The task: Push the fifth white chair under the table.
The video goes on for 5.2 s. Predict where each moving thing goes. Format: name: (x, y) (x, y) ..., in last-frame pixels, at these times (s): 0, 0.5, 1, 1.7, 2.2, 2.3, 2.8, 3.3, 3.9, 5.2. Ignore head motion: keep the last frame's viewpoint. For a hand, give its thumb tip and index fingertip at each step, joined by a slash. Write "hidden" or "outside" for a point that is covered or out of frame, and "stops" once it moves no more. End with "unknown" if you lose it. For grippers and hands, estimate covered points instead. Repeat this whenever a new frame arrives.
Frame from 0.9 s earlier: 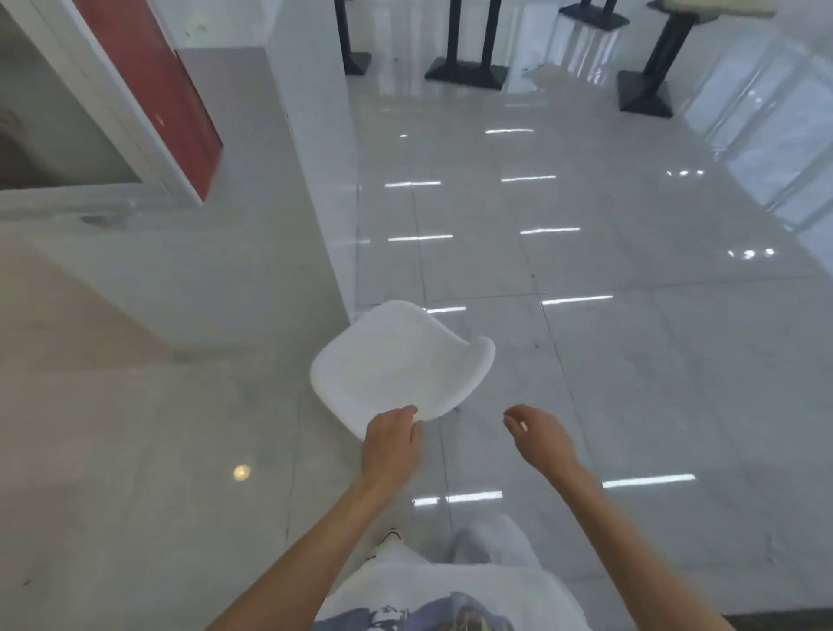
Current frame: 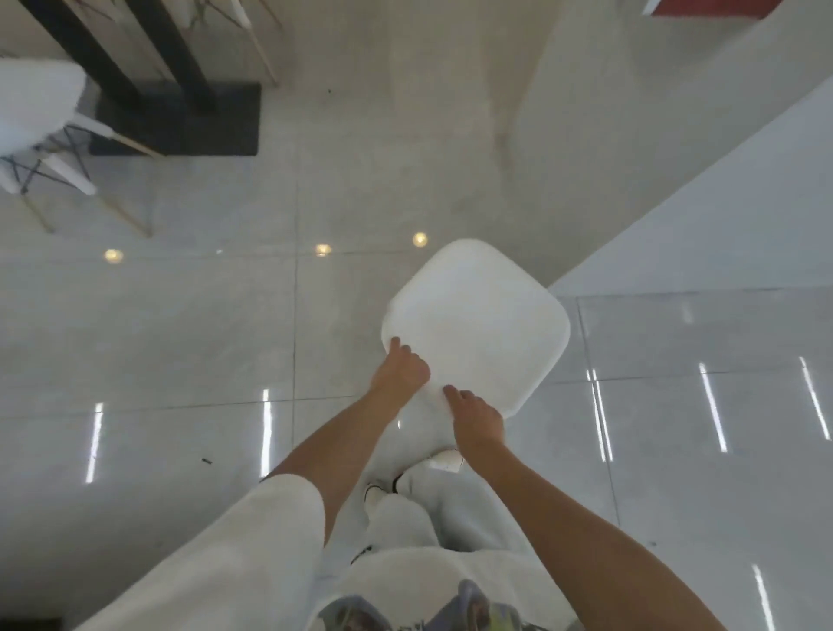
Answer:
white plastic chair: (474, 332) (387, 354) (347, 362) (318, 339) (229, 257) (215, 239) (126, 119) (58, 75) (44, 30) (61, 33)
left hand: (398, 378)/(410, 369) (347, 448)/(356, 432) (359, 451)/(360, 432) (345, 440)/(327, 412) (202, 305)/(206, 325) (210, 288)/(211, 288) (122, 172)/(116, 165) (25, 121)/(35, 122) (31, 77)/(35, 77) (25, 74)/(33, 91)
right hand: (458, 421)/(449, 387) (457, 463)/(422, 433) (420, 407)/(402, 398) (375, 380)/(365, 358) (279, 296)/(285, 291) (264, 274)/(271, 268) (170, 155)/(179, 148) (72, 112)/(95, 112) (68, 67)/(89, 64) (59, 78)/(78, 81)

